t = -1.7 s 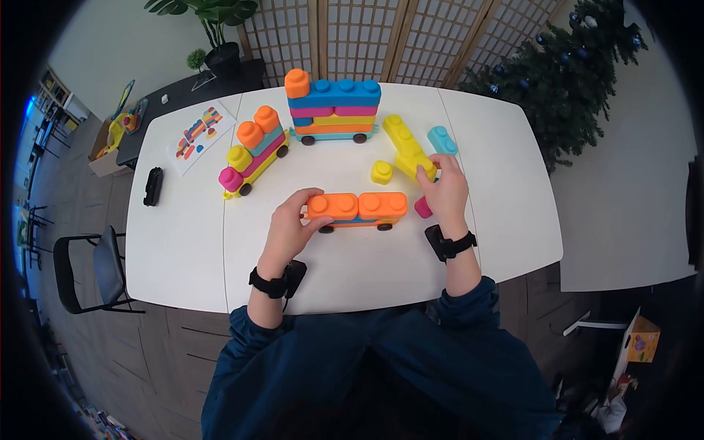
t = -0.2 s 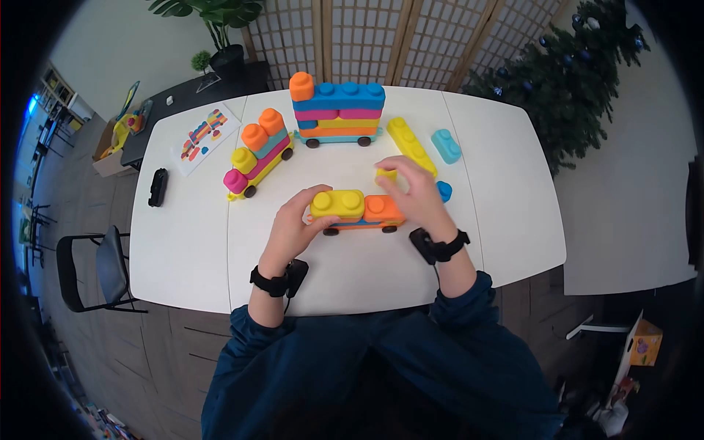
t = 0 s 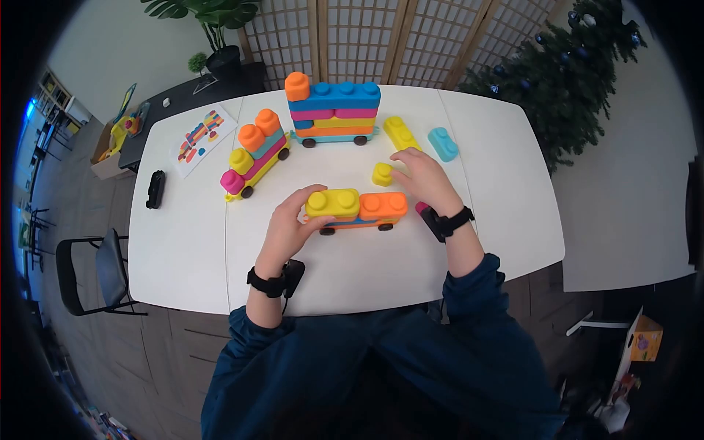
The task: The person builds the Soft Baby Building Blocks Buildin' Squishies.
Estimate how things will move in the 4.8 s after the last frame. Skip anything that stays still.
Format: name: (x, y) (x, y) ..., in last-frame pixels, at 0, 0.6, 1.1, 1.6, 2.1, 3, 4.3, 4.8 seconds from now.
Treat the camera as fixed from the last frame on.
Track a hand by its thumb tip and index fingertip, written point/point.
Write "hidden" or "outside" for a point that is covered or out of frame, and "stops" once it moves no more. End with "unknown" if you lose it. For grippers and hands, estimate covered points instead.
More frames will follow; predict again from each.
yellow single-stud block: (382, 174) (384, 167) (371, 202) stops
blue single-stud block: (439, 189) (439, 189) (439, 189) (439, 189) (434, 189) (409, 194) (395, 198) (392, 208)
right hand: (392, 169)/(395, 157) (389, 174)/(391, 159) (373, 207)/(379, 191) (373, 208)/(376, 191) (407, 188)/(412, 170) (413, 197)/(416, 179) (393, 204)/(394, 186) (417, 171)/(430, 160)

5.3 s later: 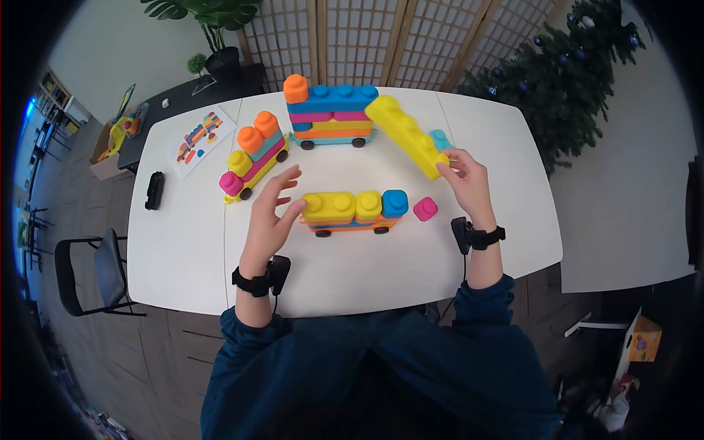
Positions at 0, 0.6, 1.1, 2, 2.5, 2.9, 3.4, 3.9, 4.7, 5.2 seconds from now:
long yellow four-stud block: (407, 136) (354, 197) (351, 200) (352, 199) (354, 198) (354, 199) (354, 199) (354, 212) stops
light blue two-stud block: (441, 141) (441, 141) (441, 141) (441, 141) (441, 141) (440, 146) (388, 158) (356, 193) stops
pink single-stud block: (425, 209) (425, 209) (425, 209) (425, 209) (425, 209) (425, 209) (425, 209) (425, 209) (425, 208) (430, 190)
left hand: (308, 201)/(300, 166) (303, 204)/(300, 181) (303, 205)/(302, 187) (318, 208)/(310, 183) stops
right hand: (438, 164)/(442, 152) (404, 199)/(399, 179) (398, 202)/(392, 182) (398, 203)/(395, 179) (430, 198)/(436, 177) (444, 151)/(455, 140) (413, 157)/(415, 138) (373, 195)/(372, 174) (422, 208)/(431, 185) (429, 199)/(431, 176)

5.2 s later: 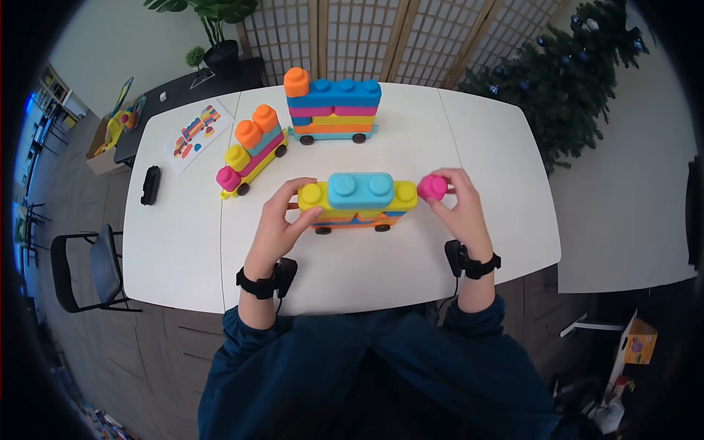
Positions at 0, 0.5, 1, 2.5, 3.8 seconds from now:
orange wheeled block train car: (354, 221) (353, 222) (354, 222) (418, 168) (409, 161)
long yellow four-stud block: (357, 209) (357, 210) (357, 209) (430, 141) (423, 137)
light blue two-stud block: (361, 190) (361, 190) (361, 190) (436, 121) (436, 121)
pink single-stud block: (432, 188) (414, 184) (408, 188) (463, 148) (464, 148)
left hand: (319, 207)/(313, 179) (319, 206)/(313, 179) (320, 206)/(313, 178) (419, 123)/(418, 95) (197, 256)/(203, 258)
right hand: (431, 197)/(433, 174) (421, 191)/(420, 166) (408, 195)/(406, 170) (427, 185)/(438, 168) (499, 224)/(488, 237)

